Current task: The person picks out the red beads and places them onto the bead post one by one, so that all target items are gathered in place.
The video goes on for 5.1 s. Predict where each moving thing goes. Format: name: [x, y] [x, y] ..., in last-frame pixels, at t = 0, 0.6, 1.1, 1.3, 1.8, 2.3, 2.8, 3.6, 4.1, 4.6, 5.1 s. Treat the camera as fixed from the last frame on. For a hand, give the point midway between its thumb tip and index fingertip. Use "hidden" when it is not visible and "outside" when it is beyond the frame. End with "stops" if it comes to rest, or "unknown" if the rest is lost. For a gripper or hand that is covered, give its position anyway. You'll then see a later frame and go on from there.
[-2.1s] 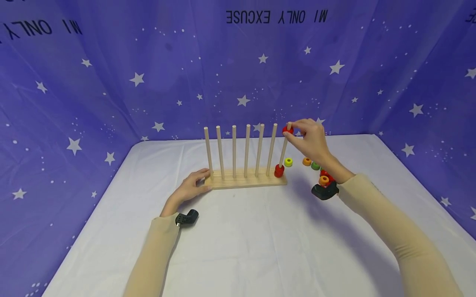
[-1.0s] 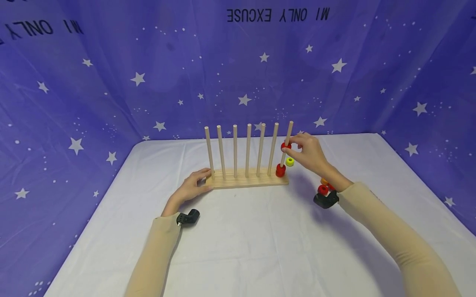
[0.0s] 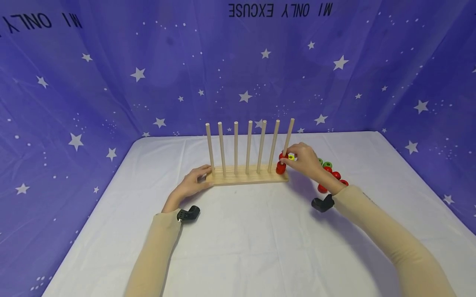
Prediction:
red bead: [322, 188] [322, 188] [322, 188] [322, 188] [322, 188] [322, 188] [322, 188] [324, 186] [322, 185] [318, 177] [311, 168]
right hand: [281, 159] [280, 163] [286, 162] [293, 162] [309, 167] [322, 178] [324, 186] [323, 187] [321, 186] [317, 179] [309, 168]

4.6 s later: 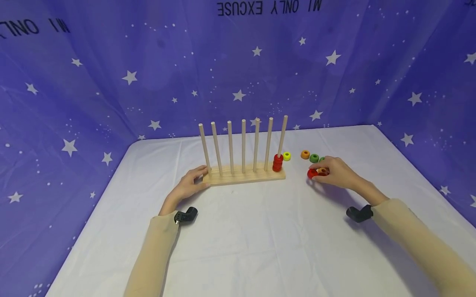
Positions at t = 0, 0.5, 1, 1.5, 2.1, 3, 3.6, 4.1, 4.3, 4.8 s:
red bead: [312, 173] [305, 165] [302, 152] [301, 143] [297, 130] [293, 118] [287, 114] [286, 116] [286, 117] [284, 121]
right hand: [312, 175] [305, 165] [302, 154] [301, 145] [296, 132] [293, 118] [285, 115] [285, 115] [284, 116] [283, 120]

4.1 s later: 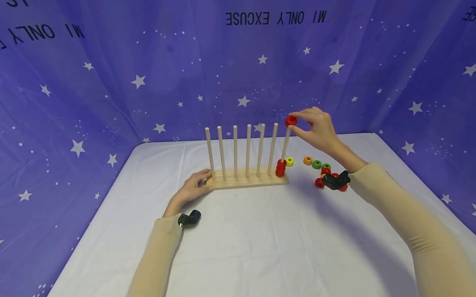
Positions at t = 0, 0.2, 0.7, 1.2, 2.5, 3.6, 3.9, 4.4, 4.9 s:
red bead: [291, 121] [290, 122] [289, 126] [288, 131] [285, 147] [282, 159] stops
right hand: [289, 121] [289, 122] [288, 126] [287, 133] [283, 149] [282, 161] [283, 162] [290, 162] [304, 165]

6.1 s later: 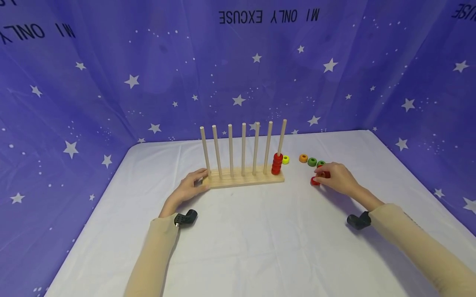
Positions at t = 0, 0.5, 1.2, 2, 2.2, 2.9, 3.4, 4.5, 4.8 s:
red bead: [315, 181] [317, 180] [318, 181] [313, 175] [311, 173] [304, 164] [297, 152] [293, 125] [292, 123]
right hand: [316, 177] [316, 181] [316, 183] [311, 176] [308, 173] [302, 164] [294, 152] [290, 127] [288, 124]

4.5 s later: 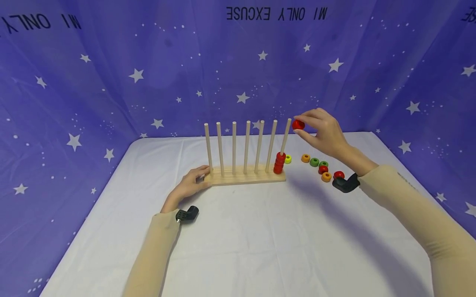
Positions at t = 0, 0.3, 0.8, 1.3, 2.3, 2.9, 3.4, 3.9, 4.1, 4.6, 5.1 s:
red bead: [298, 125] [297, 122] [293, 119] [290, 119] [287, 129] [286, 137] [284, 143] [281, 151] stops
right hand: [295, 126] [293, 123] [290, 118] [287, 118] [284, 130] [282, 138] [281, 145] [284, 152] [285, 153] [294, 157] [311, 160]

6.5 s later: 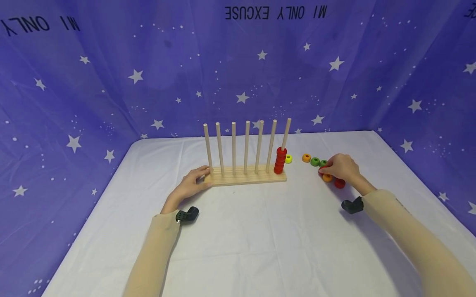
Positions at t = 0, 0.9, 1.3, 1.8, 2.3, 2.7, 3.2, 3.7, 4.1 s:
red bead: [323, 170] [322, 171] [322, 166] [316, 157] [308, 148] [305, 140] [302, 130] [300, 123] [297, 118]
right hand: [324, 170] [322, 171] [321, 167] [316, 157] [308, 148] [304, 140] [301, 130] [300, 122] [297, 118]

